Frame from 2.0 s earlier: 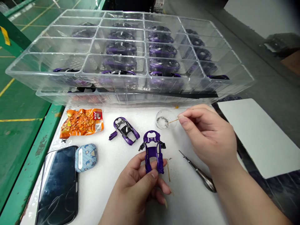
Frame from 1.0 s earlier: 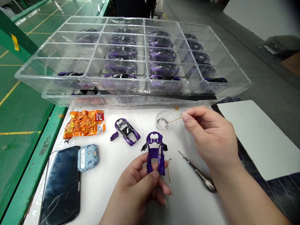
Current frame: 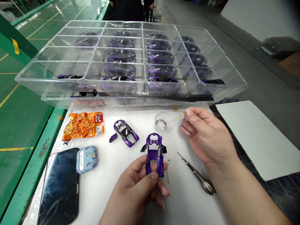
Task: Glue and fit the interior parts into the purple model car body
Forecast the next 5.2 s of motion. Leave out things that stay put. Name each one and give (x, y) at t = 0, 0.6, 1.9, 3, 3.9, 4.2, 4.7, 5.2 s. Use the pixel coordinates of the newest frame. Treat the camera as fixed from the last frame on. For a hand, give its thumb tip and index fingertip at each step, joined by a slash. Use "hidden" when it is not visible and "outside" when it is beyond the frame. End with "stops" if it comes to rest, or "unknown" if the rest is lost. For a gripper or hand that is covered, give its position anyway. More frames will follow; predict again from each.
purple model car body: (154, 154) (155, 154) (161, 160) (156, 156) (151, 149) (150, 145) (152, 174) (153, 171)
wooden glue toothpick: (177, 118) (184, 116) (160, 143) (184, 117) (182, 119) (184, 124) stops
left hand: (163, 169)/(163, 163) (168, 171)/(163, 164) (170, 174)/(171, 173) (166, 169)/(164, 164) (156, 164)/(150, 152) (156, 160)/(150, 148) (164, 223)/(158, 160) (162, 214)/(159, 159)
right hand: (184, 112)/(185, 113) (190, 109)/(189, 112) (168, 136)/(167, 137) (189, 112)/(187, 112) (181, 116)/(175, 120) (185, 118)/(178, 113) (173, 200)/(158, 162) (166, 185)/(161, 164)

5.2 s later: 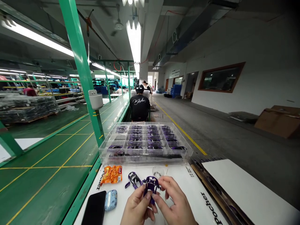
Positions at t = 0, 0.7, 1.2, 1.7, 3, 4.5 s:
purple model car body: (151, 187) (155, 185) (156, 186) (157, 190) (158, 190) (161, 199)
right hand: (156, 193)/(154, 185) (158, 184)/(157, 180) (160, 187)/(158, 181) (161, 190)/(160, 184) (161, 188)/(158, 187) (165, 184)/(164, 190)

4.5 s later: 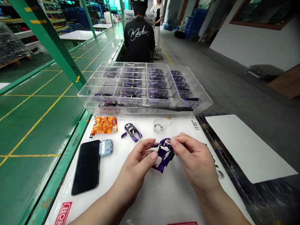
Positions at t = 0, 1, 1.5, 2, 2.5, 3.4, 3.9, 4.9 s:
purple model car body: (164, 154) (158, 157) (155, 155) (164, 151) (159, 150) (160, 154) (161, 155) (165, 164)
left hand: (157, 150)/(155, 142) (154, 151)/(155, 149) (150, 151)/(152, 147) (157, 149)/(169, 156) (159, 160)/(151, 137) (156, 162)/(156, 150) (157, 164)/(156, 149) (166, 175)/(161, 160)
right hand: (171, 141)/(167, 145) (164, 148)/(160, 150) (160, 150)/(158, 148) (174, 138)/(168, 135) (174, 141)/(166, 132) (172, 144)/(167, 137) (172, 143)/(168, 138) (178, 150)/(177, 145)

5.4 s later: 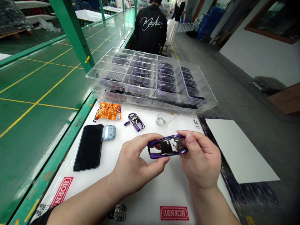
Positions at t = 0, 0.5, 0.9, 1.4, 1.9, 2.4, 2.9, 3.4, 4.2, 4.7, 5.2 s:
purple model car body: (167, 146) (167, 144) (176, 158) (183, 162) (185, 159) (176, 154) (167, 151) (167, 150) (169, 150) (166, 143) (168, 144)
left hand: (163, 156)/(163, 141) (165, 157)/(162, 140) (170, 174)/(169, 147) (177, 183)/(172, 150) (179, 175)/(174, 147) (170, 171)/(165, 143) (166, 163)/(168, 145) (166, 162)/(166, 139) (166, 168)/(161, 137) (164, 158)/(157, 133) (168, 159)/(163, 138)
right hand: (184, 135)/(177, 133) (176, 162)/(173, 128) (174, 177)/(174, 145) (177, 182)/(177, 149) (173, 174)/(181, 148) (177, 180)/(181, 134) (189, 144)/(180, 140) (187, 139)/(177, 148) (194, 140)/(182, 144) (170, 152)/(177, 128) (166, 151)/(177, 128)

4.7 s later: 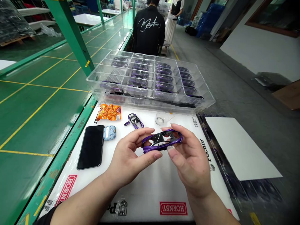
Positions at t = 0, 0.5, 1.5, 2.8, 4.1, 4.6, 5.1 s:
purple model car body: (162, 141) (164, 142) (163, 144) (176, 159) (161, 140) (164, 141) (165, 141)
left hand: (161, 155)/(154, 132) (164, 156)/(160, 137) (161, 155)/(159, 138) (166, 170)/(166, 149) (152, 146)/(162, 134) (154, 147)/(156, 139) (152, 148)/(156, 141)
right hand: (166, 149)/(172, 126) (163, 148)/(172, 127) (160, 155)/(173, 127) (166, 164)/(168, 149) (177, 134)/(177, 147) (180, 139)/(173, 142) (178, 138)/(174, 144)

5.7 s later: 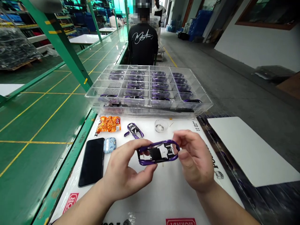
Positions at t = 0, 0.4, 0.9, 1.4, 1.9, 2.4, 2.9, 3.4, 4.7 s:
purple model car body: (158, 153) (153, 149) (152, 148) (154, 148) (156, 147) (136, 130) (140, 136) (154, 150) (163, 161)
wooden toothpick: (163, 162) (163, 162) (163, 162) (163, 162) (163, 162) (163, 162) (161, 160) (176, 142) hidden
left hand: (152, 162)/(150, 144) (149, 160)/(144, 140) (147, 158)/(145, 139) (150, 158)/(147, 138) (157, 158)/(155, 143) (133, 133)/(139, 131) (137, 140)/(147, 136) (151, 158)/(161, 150) (164, 180)/(168, 161)
right hand: (177, 150)/(171, 137) (168, 152)/(165, 139) (166, 154)/(166, 142) (167, 151)/(168, 141) (167, 145)/(164, 134) (168, 153)/(165, 156) (168, 158)/(165, 162) (176, 139)/(172, 142) (160, 168)/(162, 150)

